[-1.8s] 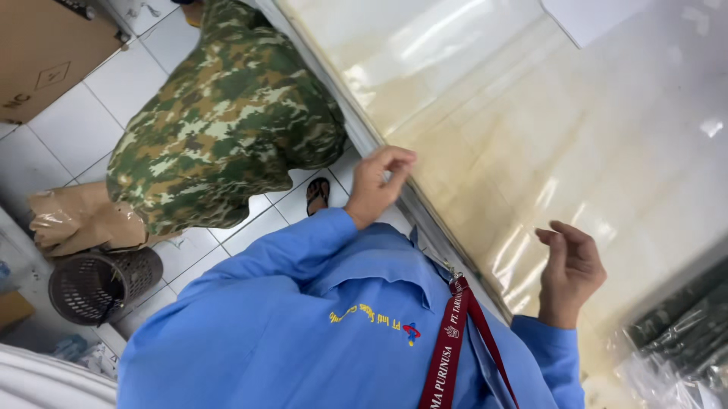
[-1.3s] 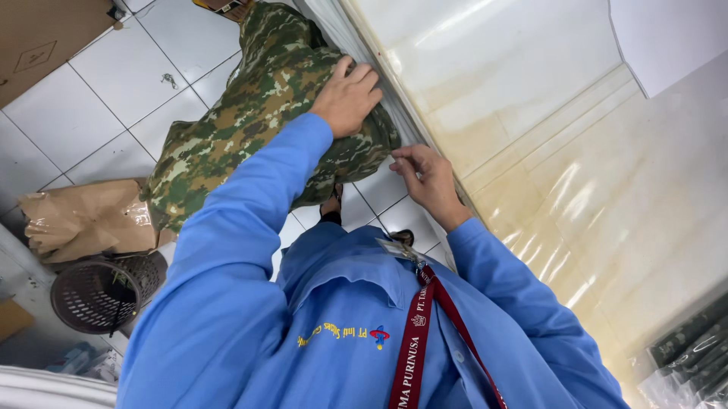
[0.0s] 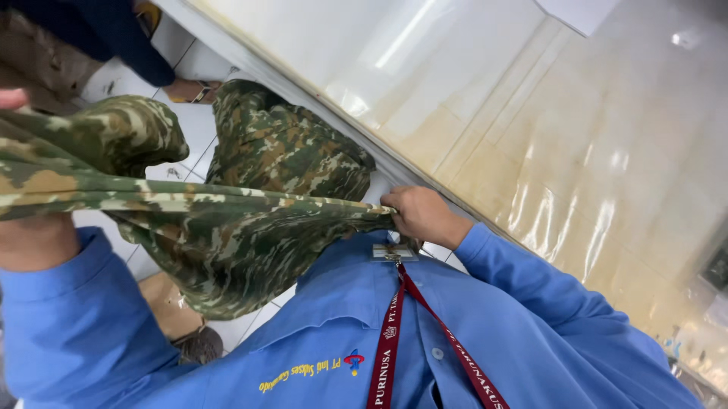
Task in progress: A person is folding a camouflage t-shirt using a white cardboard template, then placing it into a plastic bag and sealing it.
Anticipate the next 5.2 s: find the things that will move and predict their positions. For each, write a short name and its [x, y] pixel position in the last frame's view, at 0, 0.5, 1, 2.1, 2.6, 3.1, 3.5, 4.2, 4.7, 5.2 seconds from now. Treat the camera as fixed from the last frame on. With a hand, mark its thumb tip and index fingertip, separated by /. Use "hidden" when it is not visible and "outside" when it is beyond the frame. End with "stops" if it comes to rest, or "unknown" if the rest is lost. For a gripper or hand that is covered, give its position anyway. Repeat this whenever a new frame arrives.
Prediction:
camouflage t-shirt: [205, 216] [376, 183] [605, 139] [536, 133] [532, 132] [530, 115] [517, 141] [521, 144] stops
white cardboard template: [580, 14] [580, 14] [580, 14] [580, 14] [580, 14] [580, 14] [580, 14] [580, 14] [580, 14] outside

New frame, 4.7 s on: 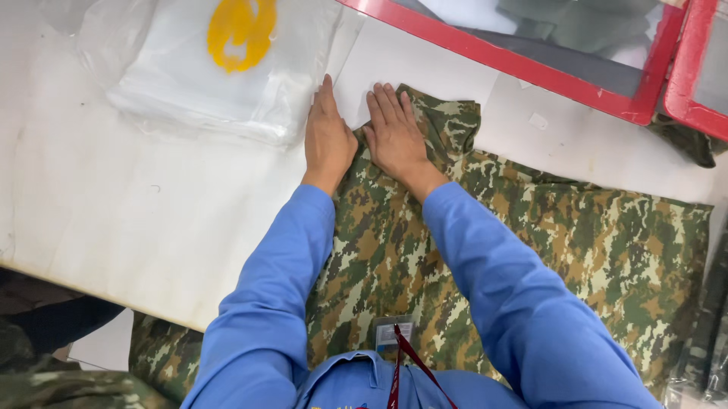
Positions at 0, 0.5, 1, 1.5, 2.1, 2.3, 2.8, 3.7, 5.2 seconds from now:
camouflage t-shirt: [489, 261] [489, 261] [489, 261] [489, 261] [489, 261] [489, 261] [489, 261] [489, 261] [474, 295]
white cardboard template: [419, 66] [413, 70] [339, 51] [302, 220] [458, 295] [467, 285] [407, 282] [388, 295] [410, 365]
left hand: [340, 125]/[327, 82] [337, 90]/[317, 47] [213, 16]/outside [151, 214]/[147, 192] [273, 308]/[235, 288] [276, 369]/[244, 340] [267, 372]/[243, 340] [352, 290]/[335, 261] [349, 295]/[378, 268]
right hand: [366, 134]/[370, 101] [375, 124]/[377, 95] [390, 176]/[400, 136] [479, 167]/[407, 149] [545, 341]/[547, 319] [543, 344]/[549, 329] [486, 338]/[493, 328] [477, 311]/[483, 305] [426, 338]/[423, 311]

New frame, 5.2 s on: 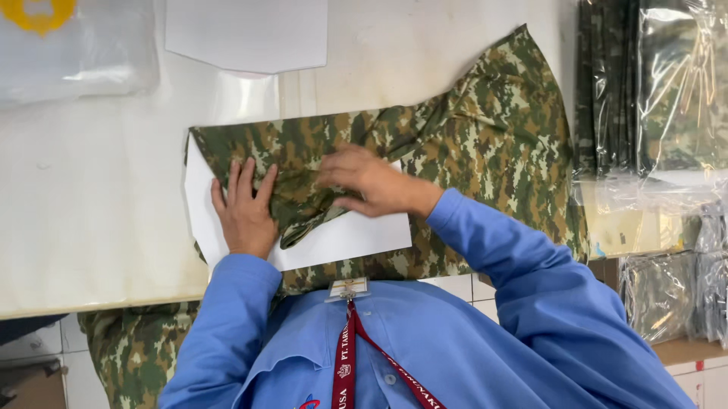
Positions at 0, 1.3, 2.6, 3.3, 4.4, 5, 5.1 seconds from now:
camouflage t-shirt: [392, 182] [378, 190] [375, 182] [368, 158] [350, 167] [357, 168] [356, 169]
left hand: [263, 214]/[274, 175] [242, 212]/[233, 182] [228, 313]/[176, 325] [223, 218]/[247, 191] [225, 221]/[192, 175] [206, 217]/[171, 181] [183, 215]/[135, 189]
right hand: [330, 210]/[321, 190] [548, 110]/[541, 96] [559, 275]/[570, 278] [583, 174]/[573, 174] [270, 127]/[268, 128] [226, 192]/[221, 183] [226, 191]/[219, 186]

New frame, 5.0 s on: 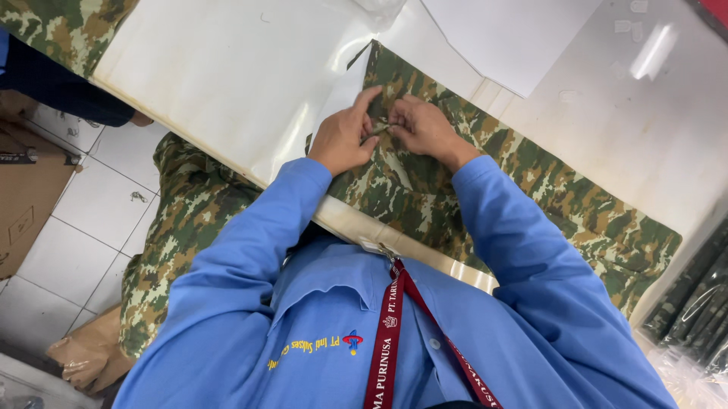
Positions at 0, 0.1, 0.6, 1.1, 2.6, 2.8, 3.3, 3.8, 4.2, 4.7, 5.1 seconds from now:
camouflage t-shirt: [483, 187] [484, 187] [490, 187] [490, 188] [475, 183] [463, 190] [455, 187] [458, 185] [456, 183] [466, 190] [514, 201]
small clear plastic clip: hidden hidden hidden hidden [484, 83] [372, 127] [365, 124] [358, 121] [363, 127] stops
left hand: [377, 146]/[381, 99] [364, 131]/[347, 84] [375, 134]/[369, 84] [359, 135]/[371, 135] [361, 142]/[353, 120] [361, 143]/[352, 120] [359, 143]/[348, 109] [359, 146]/[349, 124] [359, 140]/[352, 125] [356, 144]/[356, 129] [376, 136]/[367, 119]
right hand: [394, 135]/[397, 126] [395, 134]/[394, 127] [394, 134]/[390, 129] [386, 136]/[384, 134] [495, 84]/[497, 76] [384, 130]/[372, 123] [363, 119]/[361, 126] [373, 115]/[377, 119] [369, 121]/[367, 128] [376, 123]/[368, 135] [399, 151]/[386, 136]

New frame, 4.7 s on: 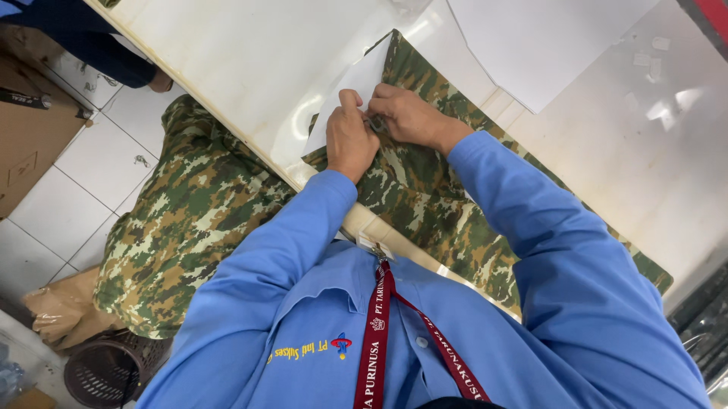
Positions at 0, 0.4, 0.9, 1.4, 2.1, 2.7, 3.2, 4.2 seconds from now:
camouflage t-shirt: [461, 193] [507, 211] [508, 219] [495, 212] [525, 231] [419, 138] [404, 152] [446, 211]
small clear plastic clip: [374, 123] [372, 119] [368, 114] [365, 109] [365, 109] hidden hidden hidden
left hand: [359, 130]/[360, 114] [380, 127]/[373, 108] [447, 158]/[451, 127] [470, 167]/[471, 141] [481, 245]/[499, 247] [379, 190]/[376, 143] [382, 189]/[386, 145] [455, 137]/[441, 133]
right hand: [382, 114]/[372, 124] [399, 142]/[389, 125] [631, 304]/[650, 299] [625, 314]/[644, 323] [712, 318]/outside [328, 99]/[348, 49] [494, 151]/[507, 144] [487, 159]/[486, 138]

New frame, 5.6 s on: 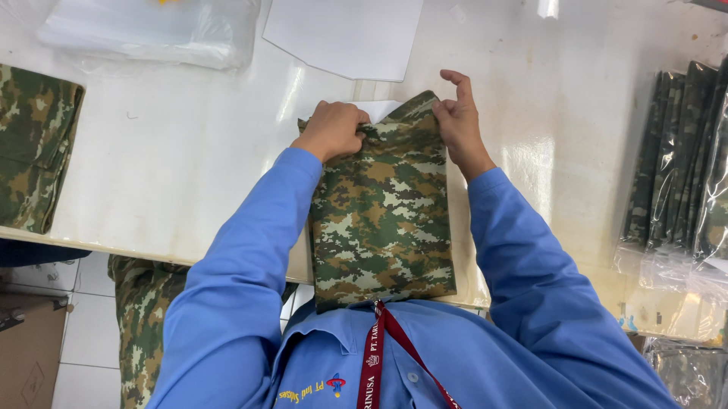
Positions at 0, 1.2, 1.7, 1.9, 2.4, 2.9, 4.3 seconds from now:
camouflage t-shirt: [381, 207] [379, 205] [378, 205] [379, 209] [378, 204] [461, 192] [436, 186]
white cardboard template: [375, 110] [375, 109] [374, 106] [376, 108] [376, 106] [371, 208] [428, 281]
left hand: [363, 142]/[368, 129] [310, 137]/[335, 113] [290, 125]/[291, 102] [377, 161]/[386, 134] [329, 205]/[290, 175] [444, 336]/[457, 302] [122, 23]/[120, 9]
right hand: [441, 113]/[443, 86] [433, 118]/[431, 122] [441, 119]/[460, 95] [388, 157]/[390, 122] [436, 138]/[453, 122] [399, 149]/[383, 145] [443, 187]/[462, 147]

